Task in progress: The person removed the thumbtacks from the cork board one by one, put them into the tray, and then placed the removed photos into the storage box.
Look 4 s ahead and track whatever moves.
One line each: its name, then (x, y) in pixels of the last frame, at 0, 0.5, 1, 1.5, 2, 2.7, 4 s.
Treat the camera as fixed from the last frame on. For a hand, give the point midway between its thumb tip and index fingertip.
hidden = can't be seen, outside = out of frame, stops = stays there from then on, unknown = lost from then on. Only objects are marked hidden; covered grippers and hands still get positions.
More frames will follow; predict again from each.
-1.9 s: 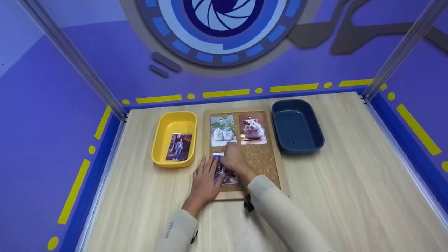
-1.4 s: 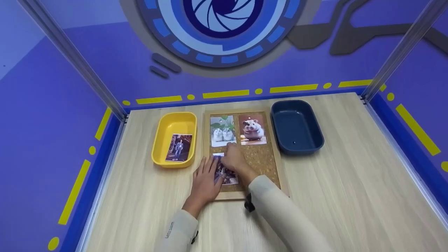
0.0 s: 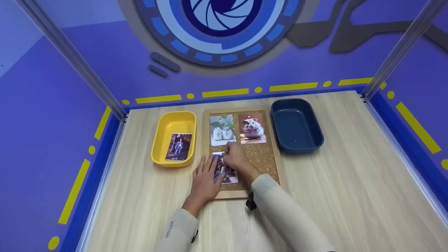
right hand: (228, 157) (228, 156) (228, 157) (230, 158) (238, 156) (283, 139) (295, 141)

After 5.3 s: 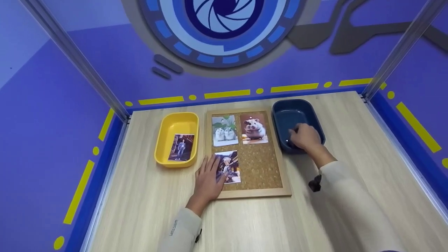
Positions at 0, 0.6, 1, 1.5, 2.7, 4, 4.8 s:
left hand: (226, 166) (226, 167) (226, 167) (226, 167) (223, 165) (219, 165) (161, 157)
right hand: (293, 134) (273, 145) (263, 163) (258, 171) (243, 173) (236, 167) (236, 167)

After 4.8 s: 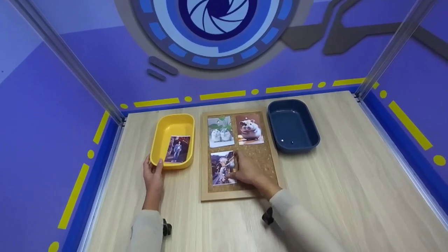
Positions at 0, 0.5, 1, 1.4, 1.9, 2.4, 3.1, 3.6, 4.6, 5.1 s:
photo of a white-haired character: (223, 167) (223, 167) (223, 167) (223, 167) (223, 167) (223, 167) (224, 168) (223, 167) (228, 162) (227, 159)

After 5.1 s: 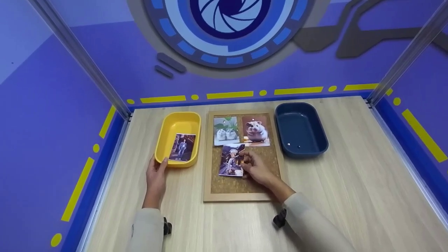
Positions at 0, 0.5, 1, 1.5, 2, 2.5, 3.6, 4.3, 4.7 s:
photo of a white-haired character: (232, 160) (228, 157) (212, 148) (198, 144) (195, 146) (192, 144) (183, 146) stops
right hand: (243, 163) (239, 161) (223, 153) (208, 148) (204, 149) (201, 148) (192, 153) (204, 150) (227, 150)

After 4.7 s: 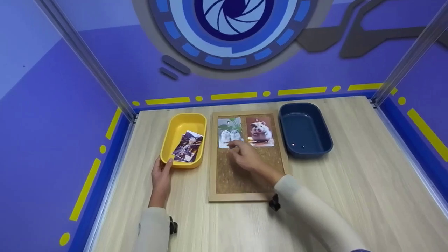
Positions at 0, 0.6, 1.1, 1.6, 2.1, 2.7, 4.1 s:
left hand: (170, 157) (166, 157) (187, 152) (236, 157) (241, 156) (253, 145) (255, 142)
right hand: (231, 151) (261, 155) (262, 156) (265, 154) (263, 154) (263, 152) (261, 134)

